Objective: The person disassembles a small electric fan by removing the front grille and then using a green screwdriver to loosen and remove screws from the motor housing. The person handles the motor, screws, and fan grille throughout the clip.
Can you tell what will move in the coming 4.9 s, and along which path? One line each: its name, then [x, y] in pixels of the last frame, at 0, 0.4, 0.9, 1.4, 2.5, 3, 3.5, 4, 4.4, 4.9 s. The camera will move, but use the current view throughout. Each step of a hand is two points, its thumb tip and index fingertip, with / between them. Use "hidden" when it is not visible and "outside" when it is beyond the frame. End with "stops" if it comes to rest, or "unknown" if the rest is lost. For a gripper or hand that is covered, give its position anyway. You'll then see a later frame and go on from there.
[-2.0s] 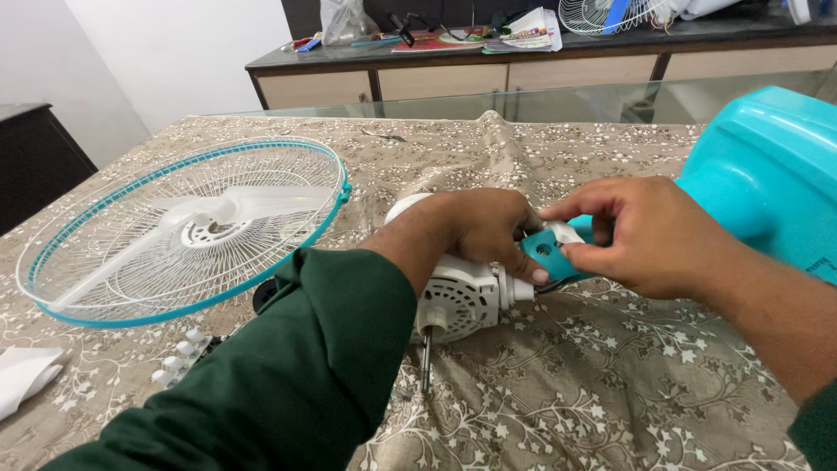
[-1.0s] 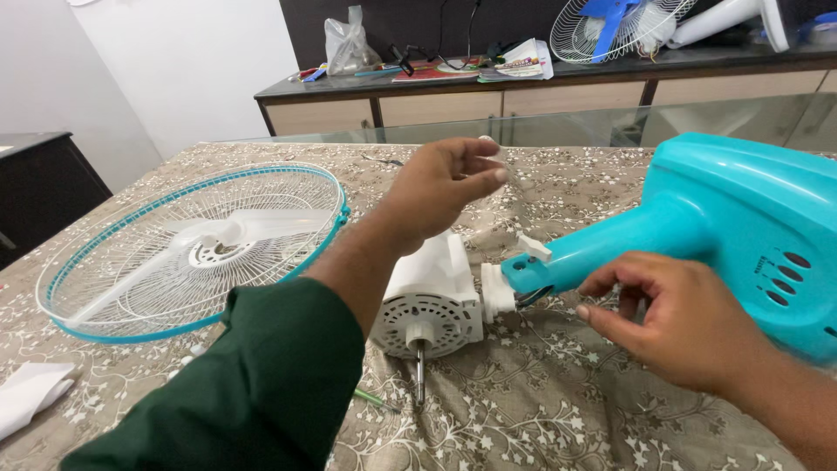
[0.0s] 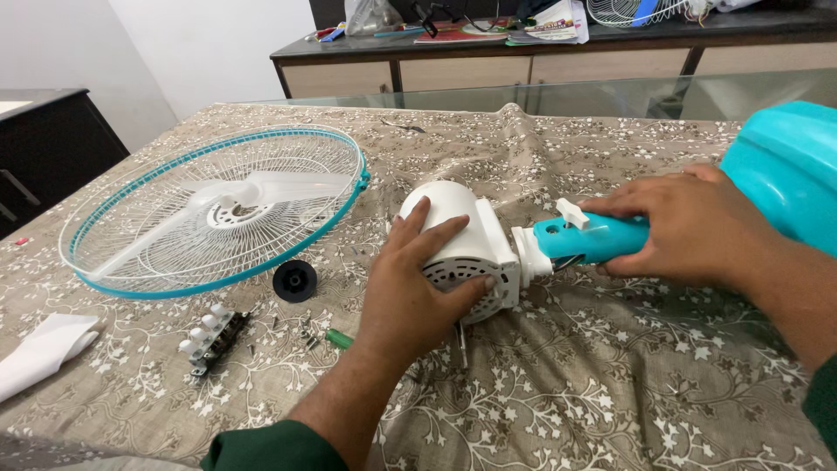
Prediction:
teal fan body with white motor: [602, 237] [602, 235] [632, 233] [632, 233] [599, 242] [598, 240] [596, 237] [615, 231] stops
green screwdriver: [341, 340] [341, 340] [379, 354] [521, 305] [570, 164] [567, 159] [561, 160] [563, 167] [558, 162] [557, 164]
left hand: [490, 290]/[467, 217] [468, 269]/[426, 214] [364, 354]/[372, 331] [496, 304]/[510, 287] [577, 270]/[584, 258] stops
right hand: [611, 276]/[590, 207] [609, 280]/[594, 184] [501, 326]/[486, 303] [528, 338]/[495, 305] [552, 188]/[562, 117] [552, 185]/[563, 115] [554, 176]/[555, 121] [559, 144]/[554, 120] [546, 159]/[536, 127] [543, 169]/[541, 131]

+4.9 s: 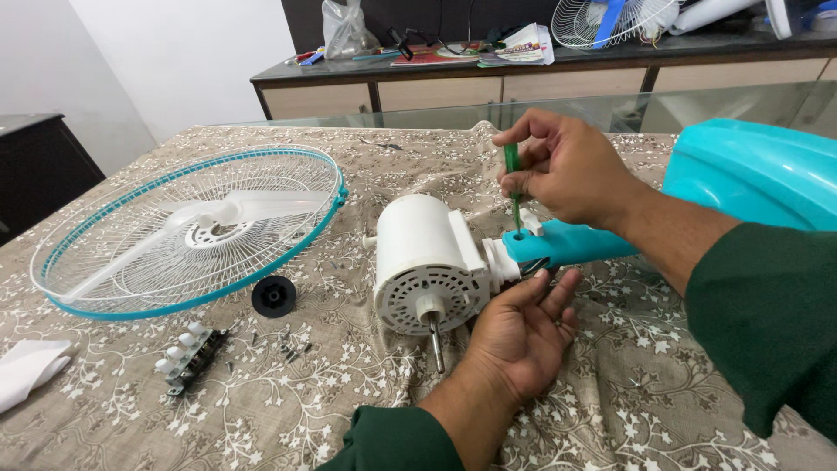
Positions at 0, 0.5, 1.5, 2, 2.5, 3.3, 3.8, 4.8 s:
teal fan body with white motor: [575, 243] [581, 242] [573, 251] [560, 255] [578, 247] [647, 222] [563, 234] [573, 237]
green screwdriver: [514, 178] [511, 177] [510, 178] [515, 175] [508, 178] [536, 180] [611, 198] [304, 307]
left hand: [540, 274]/[547, 269] [540, 274]/[544, 270] [540, 274]/[547, 272] [539, 272]/[545, 272] [539, 271]/[545, 272] [533, 268]/[542, 268] [571, 273]/[593, 271] [284, 335]/[278, 331]
right hand: [504, 184]/[501, 148] [505, 184]/[495, 142] [508, 195]/[497, 142] [496, 196]/[512, 139] [507, 198]/[485, 145] [515, 196]/[531, 138] [586, 205]/[624, 144] [582, 255]/[598, 234]

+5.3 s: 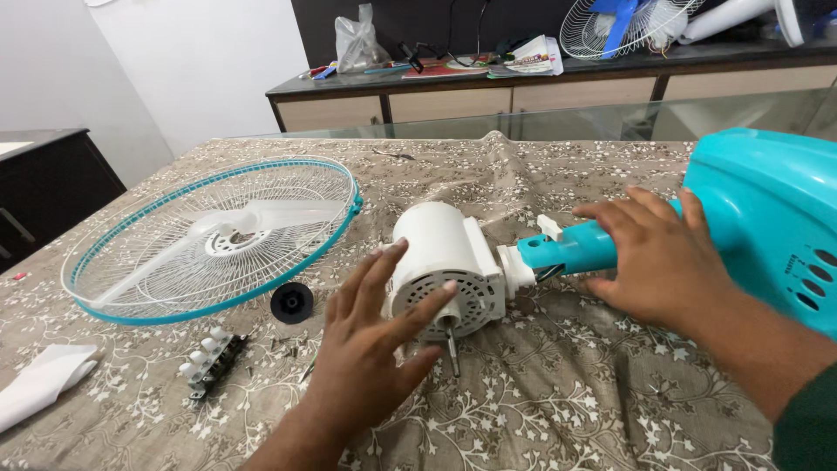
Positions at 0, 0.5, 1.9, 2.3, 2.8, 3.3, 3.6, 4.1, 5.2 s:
teal fan body with white motor: [588, 246] [578, 233] [617, 257] [613, 246] stops
left hand: [439, 359]/[448, 294] [445, 260]/[455, 265] [403, 180]/[409, 179] [247, 286]/[246, 281] [252, 360]/[250, 344] [239, 366]/[234, 343] [266, 360]/[262, 340] [302, 349]/[294, 344] [289, 360]/[288, 348]
right hand: [587, 287]/[580, 206] [582, 259]/[568, 205] [600, 259]/[610, 198] [485, 227]/[494, 219] [338, 356]/[338, 342] [333, 359]/[333, 346] [336, 357]/[344, 348] [344, 349]/[347, 342] [352, 341]/[348, 340]

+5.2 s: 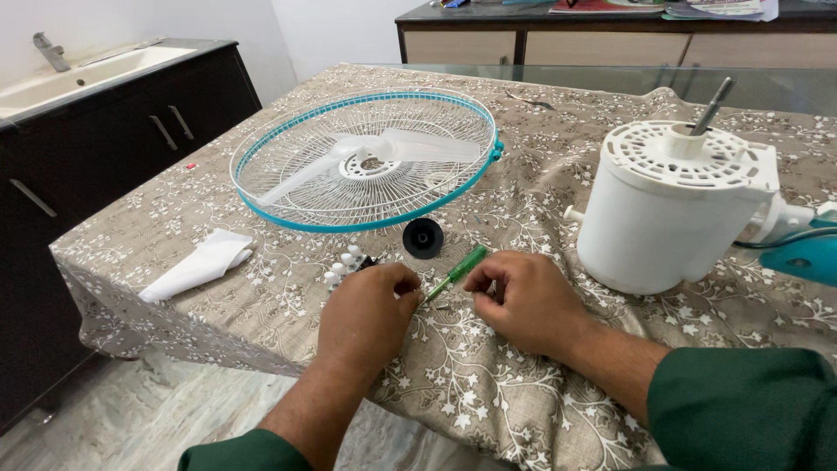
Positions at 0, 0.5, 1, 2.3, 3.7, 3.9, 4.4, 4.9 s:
teal fan body with white motor: [808, 255] [808, 255] [808, 255] [802, 291] outside outside outside outside
small metal screw: hidden [527, 279] outside hidden [786, 174] [792, 174] [792, 200] [782, 203]
left hand: [416, 297]/[415, 285] [438, 277]/[425, 264] [589, 99]/[577, 113] [715, 161]/[701, 175] [803, 166]/[791, 163] [806, 161]/[797, 158] [806, 164]/[788, 158] [797, 164]/[787, 158]
right hand: [478, 294]/[472, 292] [539, 295]/[528, 281] outside [806, 207]/[805, 194] [782, 185]/[787, 177] [795, 181]/[797, 168] [800, 223]/[805, 196] [793, 219]/[790, 200]

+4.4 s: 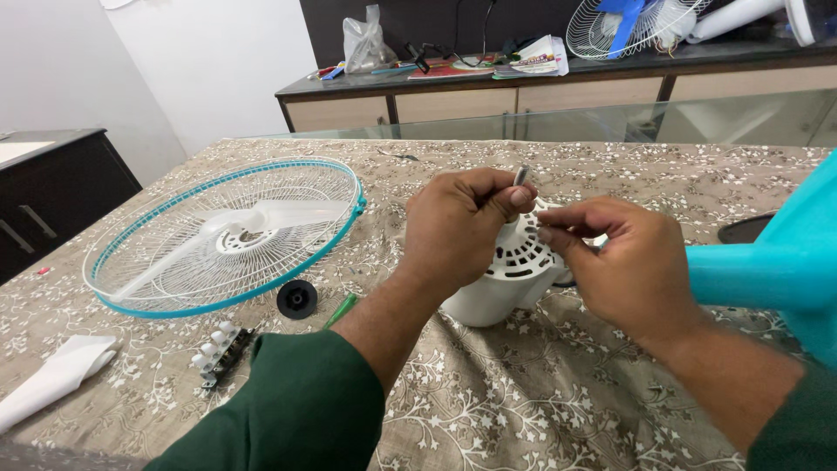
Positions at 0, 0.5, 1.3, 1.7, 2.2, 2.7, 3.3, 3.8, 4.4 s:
teal fan body with white motor: [704, 273] [702, 272] [701, 270] [690, 271] [692, 270] [696, 269] [697, 269] [695, 269] [684, 266]
right hand: [544, 237]/[543, 217] [538, 236]/[537, 221] [540, 236]/[537, 228] [529, 231]/[534, 221] [532, 235]/[533, 212] [537, 237]/[539, 230] [529, 240]/[530, 230] [533, 243]/[537, 231] [497, 223]/[510, 208]

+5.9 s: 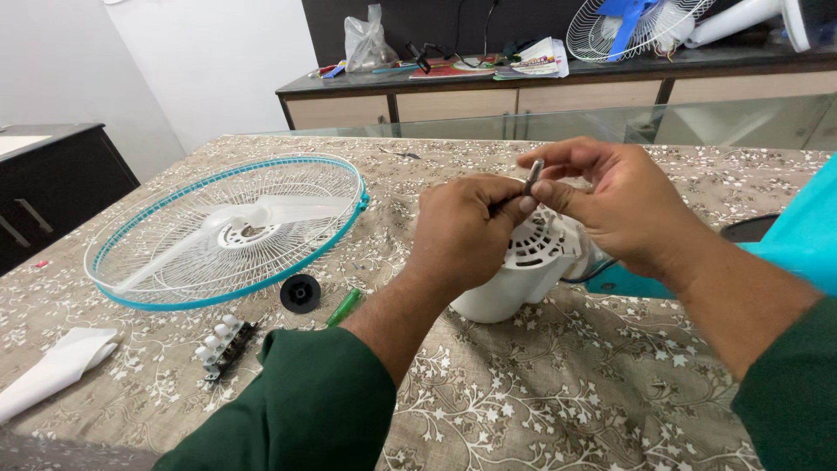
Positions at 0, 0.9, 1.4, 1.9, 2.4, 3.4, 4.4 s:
teal fan body with white motor: [634, 281] [733, 259] [724, 265] [715, 270] [722, 268] [727, 271] [733, 273]
small metal screw: hidden [550, 211] [556, 209] [551, 217] hidden hidden [543, 229]
right hand: [539, 188]/[527, 169] [556, 217]/[559, 209] [561, 217]/[565, 210] [555, 225]/[560, 213] [555, 237]/[561, 221] [552, 254]/[552, 239] [552, 240]/[555, 225]

